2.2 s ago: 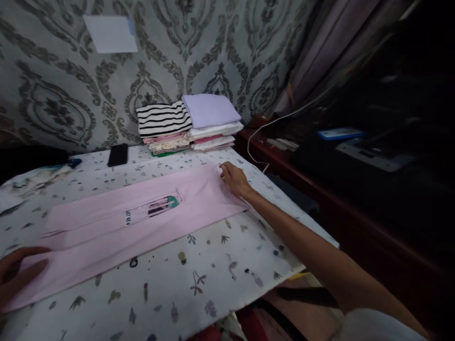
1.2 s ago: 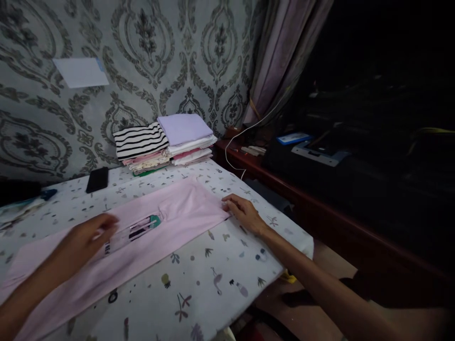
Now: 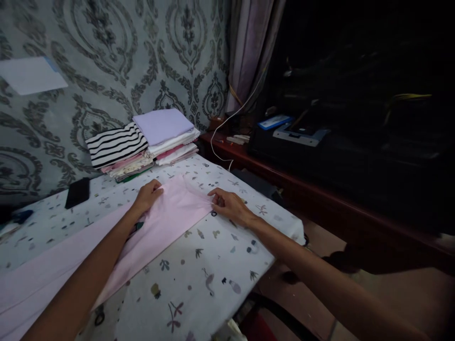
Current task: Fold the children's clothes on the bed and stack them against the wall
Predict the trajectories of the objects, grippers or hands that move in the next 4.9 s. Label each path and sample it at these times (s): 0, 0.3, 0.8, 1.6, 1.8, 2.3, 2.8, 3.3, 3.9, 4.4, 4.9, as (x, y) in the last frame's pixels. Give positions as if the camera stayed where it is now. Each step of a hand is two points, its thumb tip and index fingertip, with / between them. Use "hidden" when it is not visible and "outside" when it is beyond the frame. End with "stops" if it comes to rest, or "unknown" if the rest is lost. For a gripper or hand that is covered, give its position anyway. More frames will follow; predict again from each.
pink child's shirt: (129, 242) (116, 249) (118, 248) (127, 242) (127, 242) (127, 242) (128, 241) (121, 243) stops
left hand: (162, 189)/(160, 189) (152, 193)/(153, 192) (142, 204)/(143, 197) (40, 284)/(53, 278) outside/(1, 334) outside outside outside (16, 322)/(38, 304) outside outside
right hand: (215, 206)/(207, 198) (202, 199)/(198, 199) (162, 201)/(162, 192) (183, 188)/(181, 184) (157, 198)/(155, 193) (146, 204)/(144, 199) (149, 198)/(149, 199) (117, 221)/(118, 222) (64, 297)/(48, 295) (134, 212)/(133, 210) (134, 209)/(137, 208)

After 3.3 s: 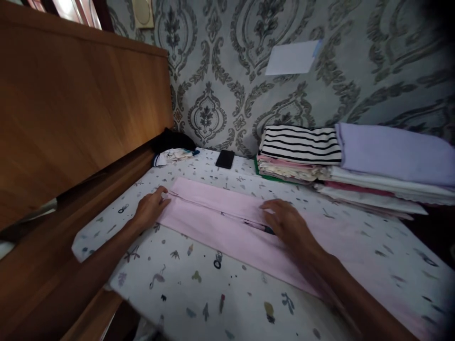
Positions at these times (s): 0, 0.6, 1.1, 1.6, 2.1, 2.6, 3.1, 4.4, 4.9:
pink child's shirt: (250, 229) (255, 232) (246, 228) (250, 230) (250, 229) (233, 223) (232, 221) (251, 231) (251, 231)
left hand: (169, 198)/(169, 194) (184, 210)/(190, 210) (176, 202)/(172, 200) (175, 195)/(170, 197) (173, 194)/(168, 191) (255, 239)/(256, 231) (288, 283)/(300, 264) (174, 214)/(179, 195) (174, 172)/(177, 170)
right hand: (264, 212)/(257, 211) (207, 224)/(198, 212) (277, 216)/(270, 210) (285, 216)/(285, 217) (290, 213)/(284, 200) (348, 238)/(345, 237) (347, 233)/(343, 231) (236, 224)/(236, 208) (176, 209)/(178, 199)

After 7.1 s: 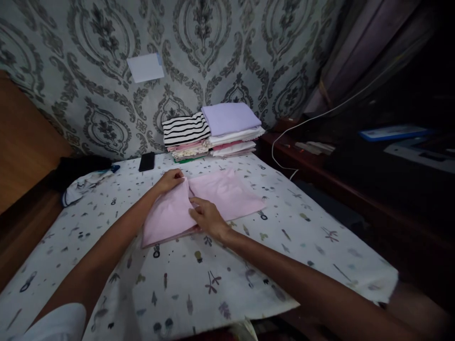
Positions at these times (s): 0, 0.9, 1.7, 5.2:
pink child's shirt: (199, 203) (203, 203) (203, 203) (210, 207)
left hand: (183, 181)/(183, 181) (167, 193)/(171, 188) (153, 184)/(152, 188) (225, 173)/(221, 172)
right hand: (189, 212)/(184, 205) (169, 191)/(169, 184) (166, 199)/(169, 189) (243, 205)/(240, 202)

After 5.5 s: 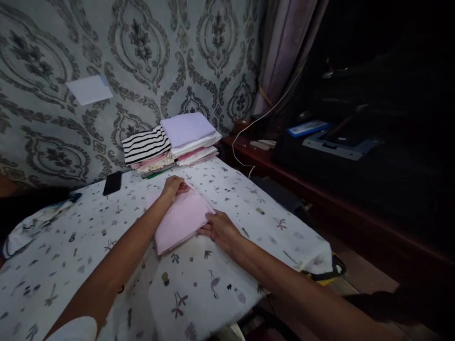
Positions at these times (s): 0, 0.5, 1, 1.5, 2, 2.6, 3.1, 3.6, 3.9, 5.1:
pink child's shirt: (181, 216) (178, 214) (181, 217) (179, 214) (176, 214) (177, 215) (177, 215) (174, 218) (175, 216) (140, 189)
left hand: (188, 179)/(184, 180) (181, 209)/(183, 202) (153, 194)/(154, 194) (144, 213)/(143, 213) (157, 258)/(156, 262) (158, 211)/(161, 206) (167, 215)/(171, 208) (143, 205)/(138, 201) (160, 225)/(160, 224) (111, 195)/(107, 179)
right hand: (202, 216)/(199, 208) (186, 195)/(181, 192) (175, 191)/(177, 184) (174, 192)/(175, 185) (169, 253)/(158, 230) (163, 267)/(164, 256) (141, 279)/(151, 266) (189, 209)/(189, 200) (191, 204)/(189, 202) (159, 167)/(162, 165)

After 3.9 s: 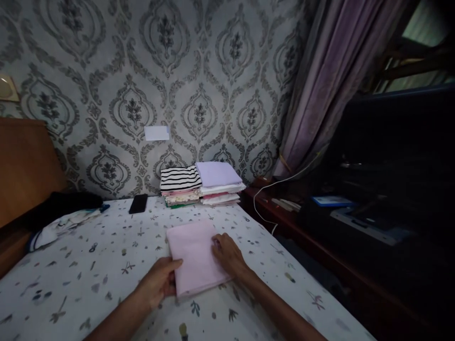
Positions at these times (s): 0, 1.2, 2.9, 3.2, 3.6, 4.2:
pink child's shirt: (198, 256) (179, 217) (180, 176) stops
black garment: (68, 204) (68, 204) (68, 204) (74, 201) (65, 194) (115, 273)
left hand: (189, 260)/(185, 259) (156, 216)/(152, 200) (133, 203)/(140, 204) (76, 205)/(77, 204) (57, 175)/(58, 177) (127, 226)/(123, 229)
right hand: (215, 247)/(211, 244) (198, 202)/(199, 200) (125, 262)/(118, 261) (122, 271)/(111, 274) (123, 261)/(115, 262) (147, 243)/(150, 241)

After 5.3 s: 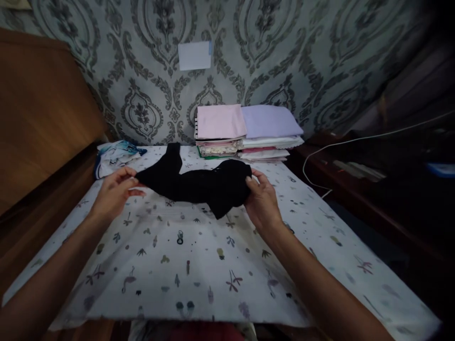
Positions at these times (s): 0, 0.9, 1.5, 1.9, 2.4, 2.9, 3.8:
black garment: (196, 185) (207, 219) (187, 207) (182, 143) (189, 214) (189, 213) (184, 204)
left hand: (141, 182)/(135, 180) (146, 217)/(152, 218) (105, 172)/(89, 165) (86, 132)/(66, 122) (123, 204)/(119, 209) (155, 175)/(155, 174) (151, 174)/(152, 170)
right hand: (245, 178)/(247, 173) (266, 207)/(271, 208) (288, 183)/(294, 180) (308, 132)/(312, 126) (267, 211)/(266, 211) (207, 174)/(208, 176) (211, 164)/(210, 163)

